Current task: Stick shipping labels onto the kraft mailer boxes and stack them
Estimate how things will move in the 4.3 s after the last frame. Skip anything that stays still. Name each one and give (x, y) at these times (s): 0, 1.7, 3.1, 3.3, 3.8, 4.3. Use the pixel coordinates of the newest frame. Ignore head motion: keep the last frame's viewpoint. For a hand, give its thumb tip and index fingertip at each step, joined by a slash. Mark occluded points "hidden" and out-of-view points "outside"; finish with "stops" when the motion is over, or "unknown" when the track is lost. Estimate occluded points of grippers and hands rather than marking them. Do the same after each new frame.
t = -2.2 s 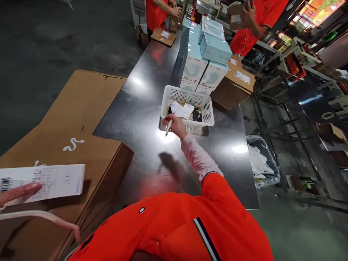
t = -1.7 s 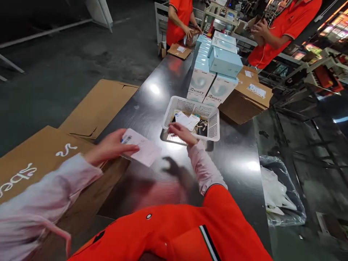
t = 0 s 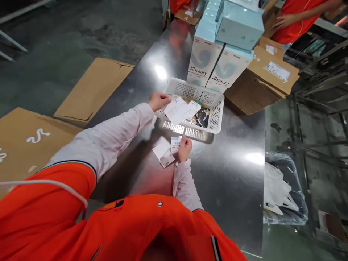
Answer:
strip of shipping labels: (167, 150) (51, 239) outside outside outside outside
left hand: (172, 102)/(170, 101) (57, 226)/(59, 227) outside outside outside outside
right hand: (182, 137)/(180, 143) (65, 228)/(65, 231) outside outside outside outside

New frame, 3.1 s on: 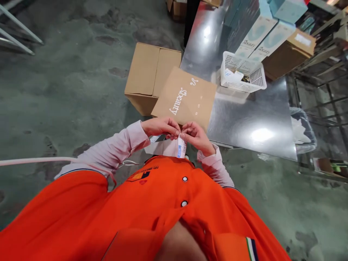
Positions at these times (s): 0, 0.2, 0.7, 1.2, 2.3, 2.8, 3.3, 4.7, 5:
strip of shipping labels: (174, 148) (176, 147) (178, 147) (173, 137) (179, 129) (154, 118) (185, 110) (181, 133) (181, 127)
flat kraft mailer box: (185, 100) (185, 100) (185, 100) (185, 100) (185, 100) (186, 100) (232, 99) (242, 131) (242, 131)
left hand: (182, 137)/(179, 137) (182, 135)/(180, 136) (183, 134)/(182, 134) (182, 124)/(182, 124) (175, 135)/(175, 140) (156, 111)/(156, 107) (193, 110)/(188, 107) (190, 130)/(185, 128) (182, 145)/(182, 140)
right hand: (180, 135)/(183, 128) (183, 134)/(186, 127) (184, 133)/(184, 125) (183, 133)/(184, 119) (193, 97)/(201, 92) (175, 134)/(170, 126) (244, 123)/(245, 118) (185, 119)/(183, 120) (190, 95)/(196, 90)

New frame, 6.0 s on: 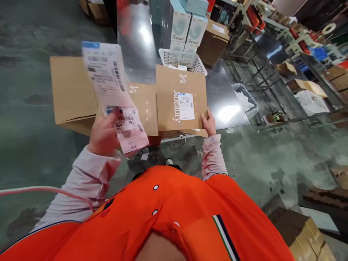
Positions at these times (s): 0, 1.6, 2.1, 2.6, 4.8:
strip of shipping labels: (114, 98) (106, 134) (106, 108) (156, 127) (142, 112)
flat kraft mailer box: (182, 99) (188, 121) (188, 121) hidden hidden
flat kraft mailer box: (140, 109) (140, 109) (144, 96) (187, 124) hidden
flat kraft mailer box: hidden hidden hidden (124, 112) (188, 120)
left hand: (122, 107)/(129, 111) (112, 142)/(118, 141) (111, 103)/(114, 105) (153, 143)/(153, 136) (141, 131)/(140, 127)
right hand: (197, 110)/(203, 107) (129, 141)/(124, 129) (167, 117)/(171, 110) (153, 131)/(151, 126) (176, 125)/(180, 119)

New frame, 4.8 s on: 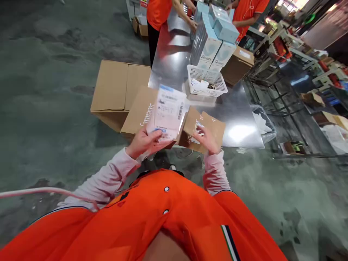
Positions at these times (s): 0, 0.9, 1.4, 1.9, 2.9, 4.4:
strip of shipping labels: (167, 115) (153, 141) (132, 130) (142, 109) (155, 145) (155, 114)
flat kraft mailer box: (142, 113) (142, 113) (142, 113) (165, 123) (193, 134) hidden
flat kraft mailer box: hidden hidden hidden hidden (150, 114) (201, 125)
left hand: (163, 131)/(162, 128) (159, 145)/(158, 143) (135, 130)/(134, 134) (142, 106)/(144, 108) (157, 131)/(150, 138) (156, 121)/(153, 119)
right hand: (192, 133)/(195, 128) (158, 111)/(161, 111) (149, 143)/(145, 135) unknown

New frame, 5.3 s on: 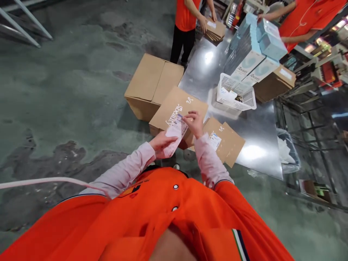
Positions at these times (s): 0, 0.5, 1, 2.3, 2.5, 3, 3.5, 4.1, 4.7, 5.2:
strip of shipping labels: (174, 136) (155, 144) hidden (171, 136) (170, 137) (156, 130) (178, 109) (174, 145) (172, 134) (157, 118)
flat kraft mailer box: (178, 112) (178, 112) (188, 115) (218, 140) (218, 140) (218, 140) hidden hidden hidden hidden
flat kraft mailer box: hidden hidden hidden (178, 113) (178, 113) (181, 115) (214, 116) (221, 139) stops
left hand: (180, 137)/(176, 136) (161, 141)/(158, 143) unknown
right hand: (181, 117)/(183, 118) (168, 134)/(168, 124) (199, 130)/(203, 126) (180, 118)/(181, 118) (184, 111)/(186, 110) (175, 135)/(173, 131) (226, 137)/(231, 137) (179, 138)/(181, 133) (184, 110)/(187, 109) (171, 141)/(169, 138)

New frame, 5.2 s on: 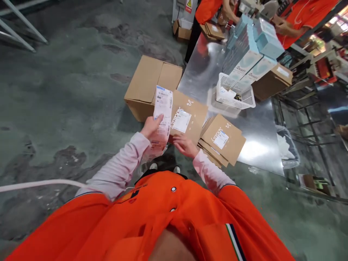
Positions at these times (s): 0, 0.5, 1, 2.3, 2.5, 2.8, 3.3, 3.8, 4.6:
strip of shipping labels: (160, 120) (184, 108) (181, 145) (169, 117) (171, 116) (188, 118) (182, 144) (178, 147) (175, 141)
flat kraft mailer box: (184, 117) (217, 117) (225, 140) (225, 140) (225, 140) hidden hidden hidden hidden
flat kraft mailer box: hidden hidden (188, 117) (186, 117) (189, 117) (226, 129) (225, 137) stops
left hand: (165, 115)/(164, 120) (185, 108)/(184, 110) (188, 141)/(183, 137) (169, 115)/(168, 115) (174, 112)/(173, 112) (190, 120)/(187, 118) (186, 136)/(181, 134) (186, 144)/(181, 142) (173, 156)/(171, 153)
right hand: (175, 142)/(172, 139) (228, 137)/(234, 134) (179, 142)/(180, 136) (193, 134)/(194, 131) (197, 131)/(199, 129) (232, 144)/(239, 145) (181, 138)/(183, 132) (187, 119)/(186, 119) (185, 113)/(190, 108)

